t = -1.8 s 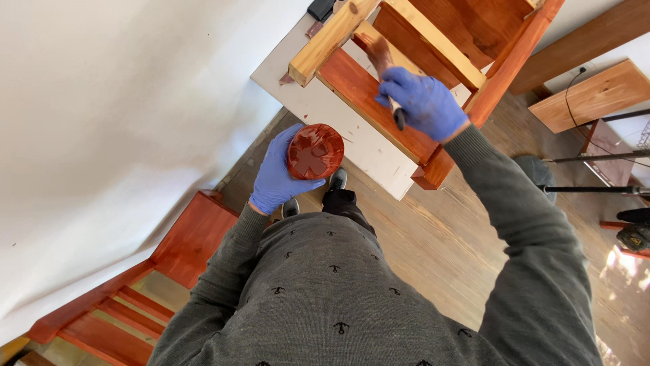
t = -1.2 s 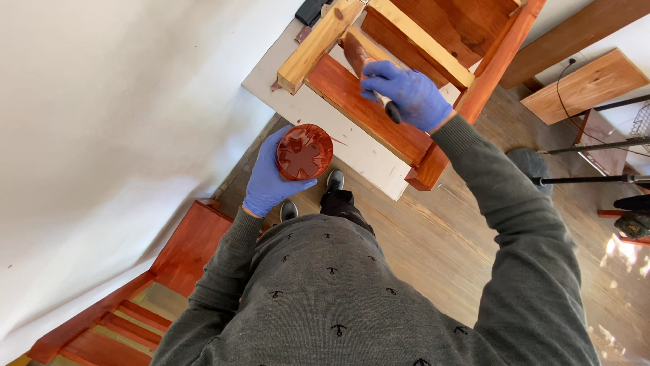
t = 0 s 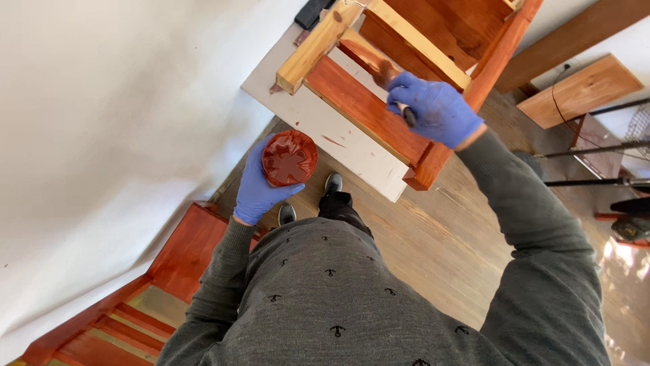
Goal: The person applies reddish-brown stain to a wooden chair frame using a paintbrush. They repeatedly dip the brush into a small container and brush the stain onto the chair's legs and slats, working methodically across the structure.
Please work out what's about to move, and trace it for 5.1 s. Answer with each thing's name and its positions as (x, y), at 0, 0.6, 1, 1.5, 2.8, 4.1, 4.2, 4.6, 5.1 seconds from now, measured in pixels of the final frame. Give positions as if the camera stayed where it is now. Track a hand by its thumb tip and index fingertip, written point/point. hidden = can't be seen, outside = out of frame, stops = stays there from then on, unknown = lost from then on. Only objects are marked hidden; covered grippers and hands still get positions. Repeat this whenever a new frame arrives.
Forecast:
paintbrush with black-tipped handle: (396, 91) (415, 102) (424, 110) (429, 102) (399, 62) (382, 54) (380, 60) (382, 122) (340, 176)
left hand: (300, 190)/(274, 136) (310, 185)/(290, 134) (308, 188)/(286, 137) (308, 190)/(284, 141) (296, 191)/(266, 143) (306, 191)/(284, 142) (304, 192)/(280, 143) (303, 195)/(275, 141) (315, 193)/(289, 135)
right hand: (394, 108)/(393, 102) (414, 118)/(413, 119) (408, 116)/(415, 115) (416, 108)/(422, 112) (383, 64)/(389, 70) (369, 53)/(372, 52) (369, 57)/(369, 59) (363, 123)/(365, 116) (330, 180)/(335, 172)

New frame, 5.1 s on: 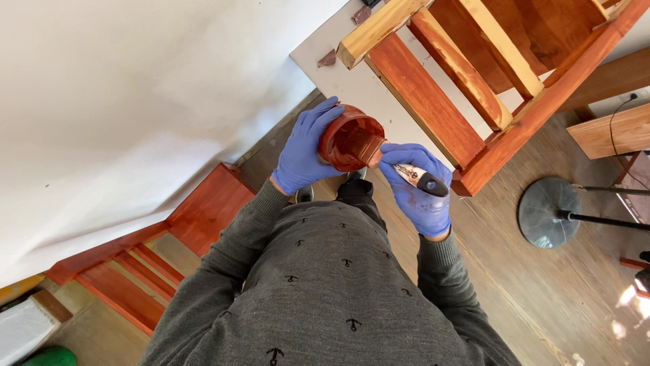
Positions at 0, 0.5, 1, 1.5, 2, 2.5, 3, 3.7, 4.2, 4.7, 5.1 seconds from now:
small round stain container: (350, 139) (347, 140) (352, 134) (351, 135) (345, 128) (345, 123) (340, 123) (323, 117) (326, 122) (322, 126) (318, 128)
paintbrush with black-tipped handle: (391, 163) (393, 169) (376, 158) (367, 167) (383, 160) (383, 158) (369, 156) (371, 125) (385, 139) (372, 114) (370, 111)
left hand: (356, 175)/(344, 110) (355, 175)/(341, 110) (359, 170)/(345, 107) (358, 168)/(341, 106) (355, 164)/(337, 99) (356, 158)/(334, 94) (353, 148)/(326, 96) (339, 145)/(304, 99) (342, 152)/(308, 104) (337, 155)/(306, 112) (331, 156)/(300, 113)
right hand: (379, 165)/(386, 157) (382, 174)/(390, 162) (360, 161)/(367, 156) (356, 178)/(359, 161) (367, 186)/(376, 169) (388, 171)/(381, 172) (366, 183)/(357, 176) (367, 153)/(359, 142) (374, 166)/(367, 156) (368, 147)/(359, 138) (372, 141)/(361, 138)

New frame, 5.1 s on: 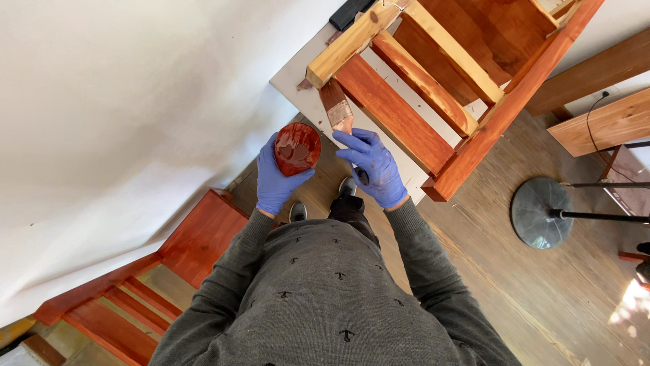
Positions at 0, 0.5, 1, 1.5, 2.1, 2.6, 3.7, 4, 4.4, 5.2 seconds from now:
small round stain container: (298, 148) (294, 149) (295, 150) (298, 153) (308, 169) (319, 193) (302, 171) (298, 169) (301, 172) (307, 171)
paintbrush with black-tipped handle: (344, 129) (348, 130) (353, 137) (374, 161) (379, 170) (363, 157) (386, 196) (371, 181) (381, 187) (363, 180)
left hand: (312, 174)/(280, 136) (310, 174)/(275, 135) (305, 178)/(279, 139) (309, 182)/(282, 142) (321, 199)/(298, 156) (333, 222)/(307, 175) (306, 204)/(294, 156) (306, 201)/(293, 154) (308, 201)/(292, 154) (315, 199)/(300, 151)
right hand: (349, 157)/(339, 155) (355, 157)/(343, 156) (356, 166)/(345, 166) (371, 187)/(361, 188) (373, 196)/(366, 195) (362, 187)/(354, 187) (348, 210)/(355, 209) (337, 197)/(349, 194) (341, 196)/(355, 193) (323, 199)/(336, 194)

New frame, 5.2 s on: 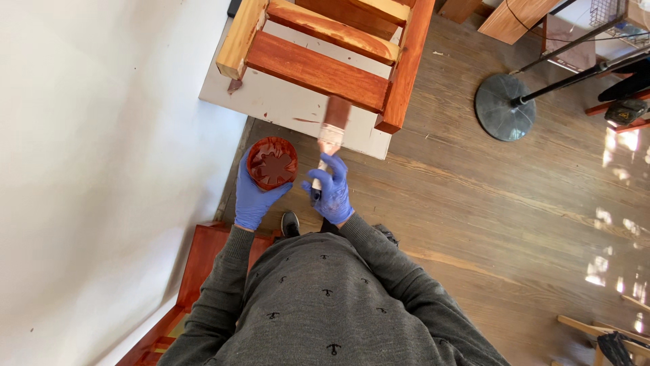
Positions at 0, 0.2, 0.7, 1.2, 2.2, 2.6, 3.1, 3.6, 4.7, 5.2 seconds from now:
small round stain container: (272, 164) (272, 165) (270, 165) (271, 164) (258, 169) (261, 164) (262, 165) (250, 173) stops
paintbrush with black-tipped handle: (327, 148) (345, 149) (338, 147) (351, 152) (327, 143) (325, 139) (370, 143) (302, 109) (288, 95) (285, 110)
left hand: (292, 185)/(257, 148) (292, 188)/(257, 151) (288, 188)/(255, 151) (289, 187)/(256, 149) (279, 189)/(241, 156) (282, 187)/(245, 152) (282, 186)/(245, 152) (269, 195)/(233, 161) (277, 192)/(231, 168) (284, 183)/(227, 171)
right hand: (300, 183)/(309, 172) (313, 174)/(324, 166) (319, 174)/(327, 172) (332, 175)/(337, 176) (306, 170)/(312, 167) (312, 166)/(314, 159) (363, 163)/(355, 158) (302, 126)/(296, 132) (293, 115)/(281, 112) (295, 135)/(287, 135)

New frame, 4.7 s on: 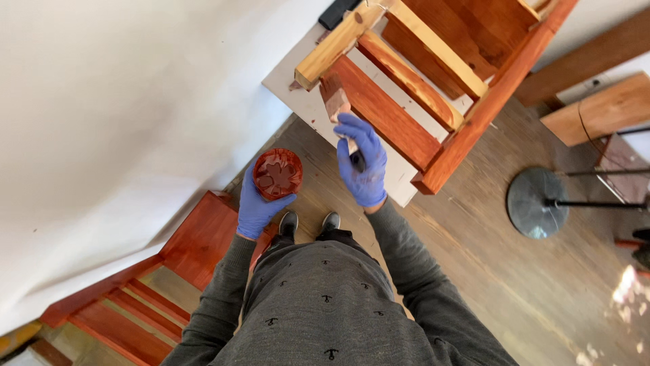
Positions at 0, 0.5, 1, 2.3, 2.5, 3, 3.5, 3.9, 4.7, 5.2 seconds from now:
small round stain container: (277, 174) (279, 171) (277, 177) (267, 165) stops
paintbrush with black-tipped handle: (343, 120) (334, 129) (332, 126) (336, 130) (326, 135) (311, 131) (308, 123) (308, 125) (306, 125) (308, 119)
right hand: (341, 139)/(331, 132) (333, 155)/(327, 152) (334, 150)/(326, 150) (333, 151)/(327, 153) (325, 156)/(320, 157) (307, 157)/(302, 154) (301, 148)/(300, 146) (300, 152)/(301, 152) (296, 151)/(302, 152) (300, 147)/(304, 148)

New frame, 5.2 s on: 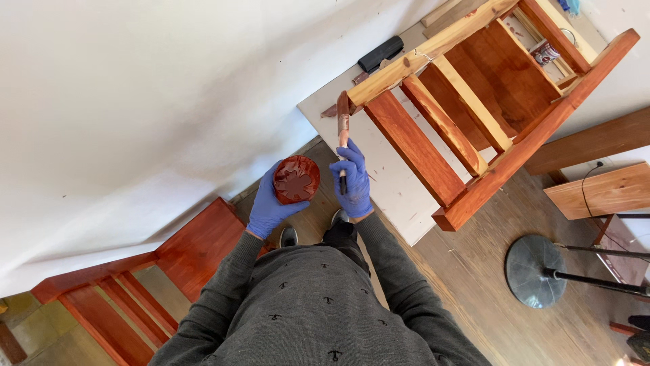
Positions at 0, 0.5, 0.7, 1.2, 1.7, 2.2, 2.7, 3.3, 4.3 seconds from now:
paintbrush with black-tipped handle: (343, 142) (343, 140) (348, 156) (341, 156) (349, 153) stops

